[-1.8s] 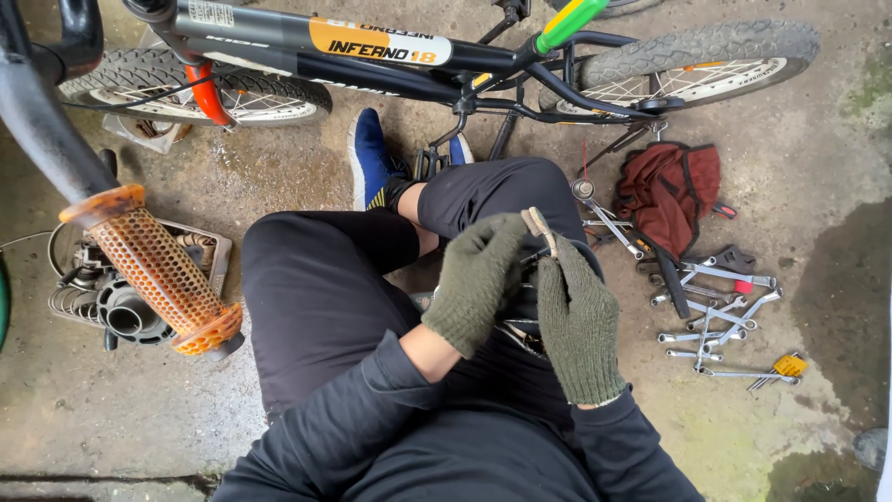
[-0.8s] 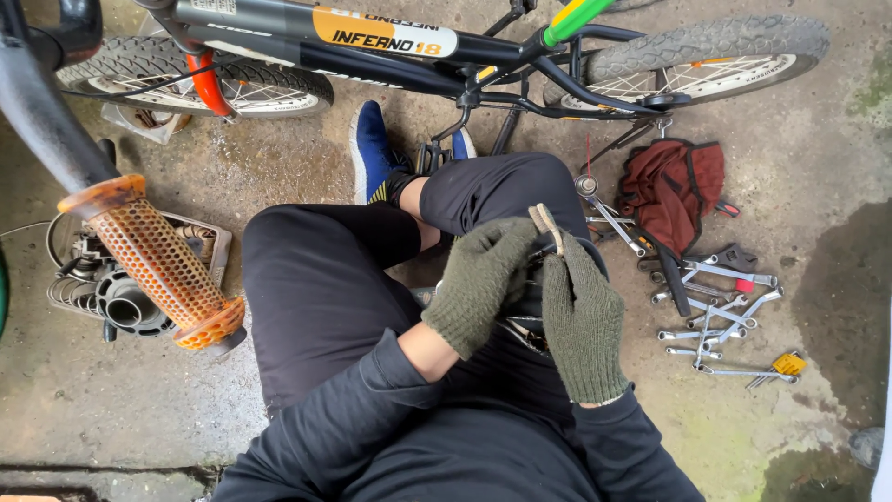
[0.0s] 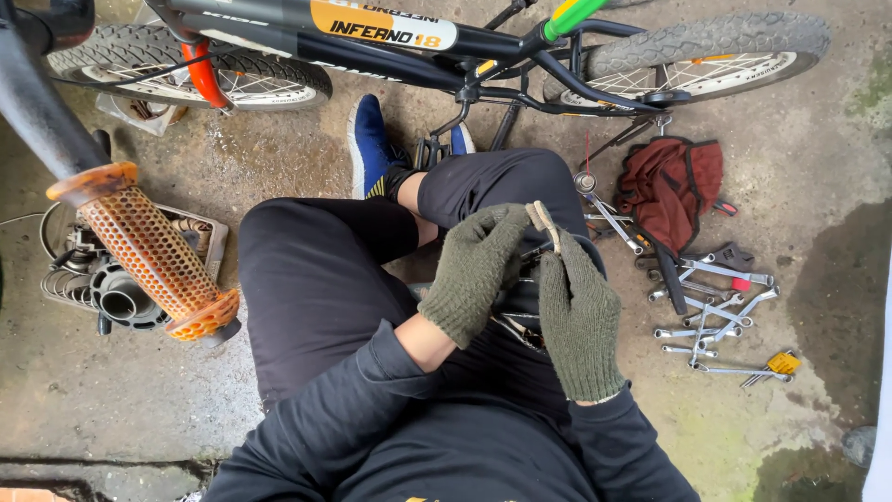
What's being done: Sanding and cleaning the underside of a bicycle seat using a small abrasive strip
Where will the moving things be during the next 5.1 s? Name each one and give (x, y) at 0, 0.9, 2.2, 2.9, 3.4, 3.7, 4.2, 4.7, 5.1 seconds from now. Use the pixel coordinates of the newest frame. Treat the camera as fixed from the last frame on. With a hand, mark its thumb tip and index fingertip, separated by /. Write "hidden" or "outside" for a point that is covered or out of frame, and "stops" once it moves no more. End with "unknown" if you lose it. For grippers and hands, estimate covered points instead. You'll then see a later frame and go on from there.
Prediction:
left hand: (523, 211)/(530, 227) (544, 238)/(547, 254) (522, 221)/(533, 238) (520, 219)/(527, 233) (539, 230)/(543, 235) (540, 232)/(543, 243) (516, 231)/(528, 232) (527, 227)/(534, 234) (529, 231)/(532, 240)
right hand: (541, 256)/(557, 226) (557, 265)/(578, 231) (546, 260)/(558, 231) (546, 261)/(558, 232) (542, 262)/(556, 231) (541, 259)/(558, 229) (547, 258)/(578, 226) (547, 259)/(563, 230) (541, 258)/(556, 227)

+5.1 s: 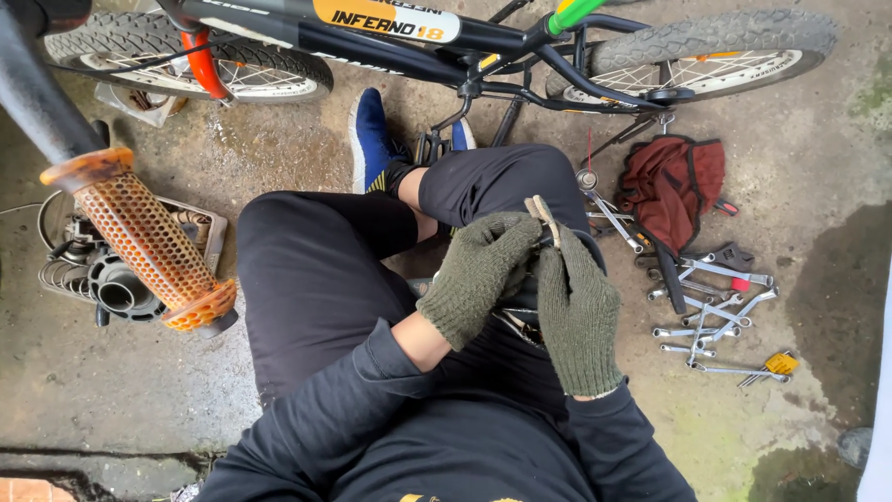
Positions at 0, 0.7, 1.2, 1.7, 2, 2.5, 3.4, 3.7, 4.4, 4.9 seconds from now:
left hand: (531, 226)/(534, 235) (532, 221)/(535, 226) (524, 209)/(531, 221) (533, 226)/(535, 241) (532, 228)/(534, 242) (516, 207)/(524, 223) (531, 228)/(537, 241) (542, 231)/(547, 244) (538, 226)/(544, 241) (514, 216)/(524, 234)

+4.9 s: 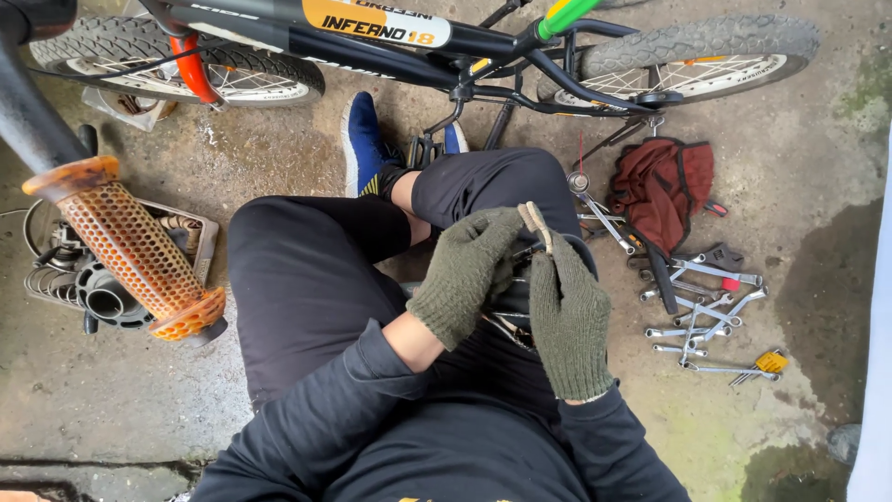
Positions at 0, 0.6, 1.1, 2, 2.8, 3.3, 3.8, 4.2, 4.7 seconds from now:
left hand: (509, 219)/(518, 238) (509, 222)/(513, 233) (470, 233)/(504, 240) (522, 230)/(525, 240) (502, 218)/(515, 227) (521, 230)/(525, 235) (520, 224)/(521, 234) (512, 223)/(521, 224) (521, 239)/(524, 245)

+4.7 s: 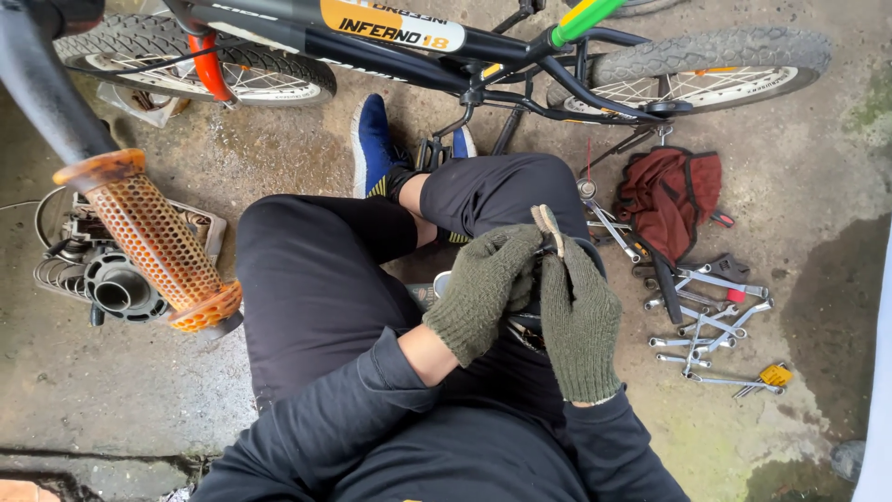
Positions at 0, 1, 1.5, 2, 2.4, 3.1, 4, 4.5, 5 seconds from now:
left hand: (528, 239)/(532, 245) (534, 220)/(537, 226) (522, 212)/(525, 223) (534, 238)/(536, 240) (526, 232)/(524, 239) (528, 226)/(532, 233) (527, 220)/(532, 244) (544, 222)/(543, 224) (512, 215)/(521, 223)
right hand: (541, 261)/(557, 232) (535, 261)/(557, 232) (530, 256)/(549, 224) (545, 261)/(551, 230) (522, 265)/(552, 228) (528, 259)/(550, 219) (539, 259)/(559, 224) (536, 261)/(553, 226) (526, 257)/(551, 227)

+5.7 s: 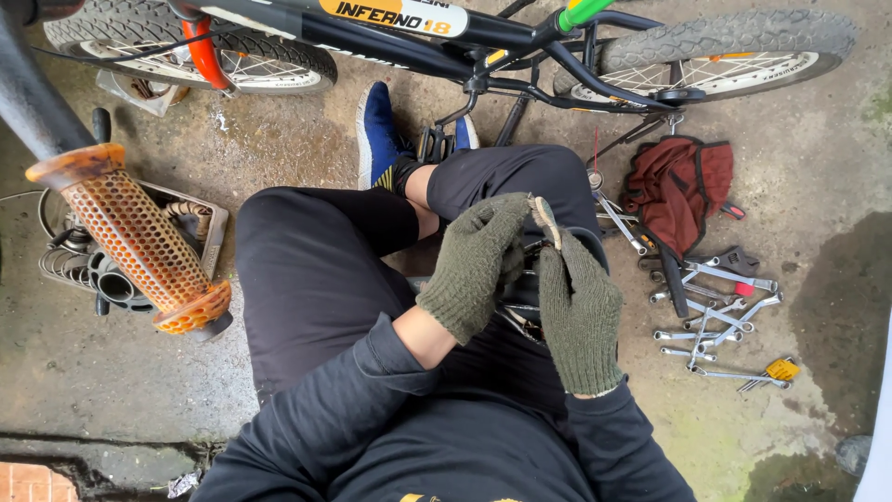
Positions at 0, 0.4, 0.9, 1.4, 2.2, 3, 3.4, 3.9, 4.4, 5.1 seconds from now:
worn toothbrush: (551, 223) (547, 227) (547, 226) (555, 229) (613, 254) (639, 256) (653, 253) (674, 256) (645, 263) (618, 275)
black bicycle seat: (523, 289) (520, 289) (522, 290) (522, 289) (541, 293) (543, 287) (552, 291) (553, 289) (559, 287) (561, 291)
left hand: (518, 208)/(519, 234) (514, 203)/(529, 205) (513, 208)/(521, 217) (488, 200)/(502, 228) (551, 250)/(560, 260) (543, 248)/(547, 260) (558, 285)/(556, 251) (539, 273)/(532, 270) (543, 277)/(535, 275) (540, 279)/(534, 280)
right hand: (537, 256)/(556, 222) (534, 258)/(556, 225) (531, 259)/(556, 230) (534, 263)/(564, 234) (558, 272)/(569, 241) (585, 261)/(581, 247) (622, 253)/(615, 236) (644, 264)/(632, 241) (611, 283)/(624, 270) (610, 284)/(631, 295)

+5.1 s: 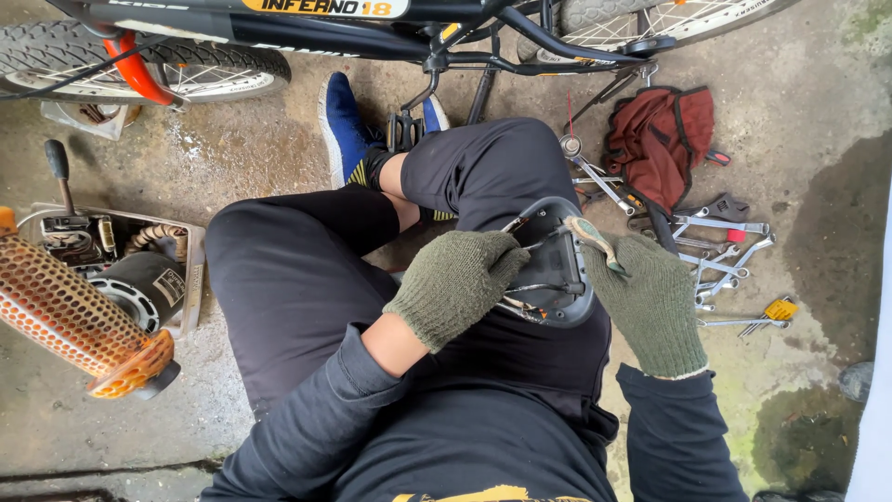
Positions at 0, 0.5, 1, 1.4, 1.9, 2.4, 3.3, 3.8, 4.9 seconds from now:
worn toothbrush: (598, 244) (586, 244) (604, 243) (591, 245) (592, 243) (591, 251) (574, 238) (568, 230) (532, 257)
black bicycle seat: (538, 268) (536, 267) (536, 268) (536, 267) (534, 266) (534, 267) (535, 268) (532, 266) (520, 273)
right hand: (590, 254)/(613, 263) (583, 254)/(590, 238) (583, 251)/(605, 244) (584, 252)/(595, 244) (583, 247)/(599, 241) (582, 255)/(597, 237) (577, 252)/(582, 237) (571, 242)/(582, 227) (532, 272)/(531, 251)

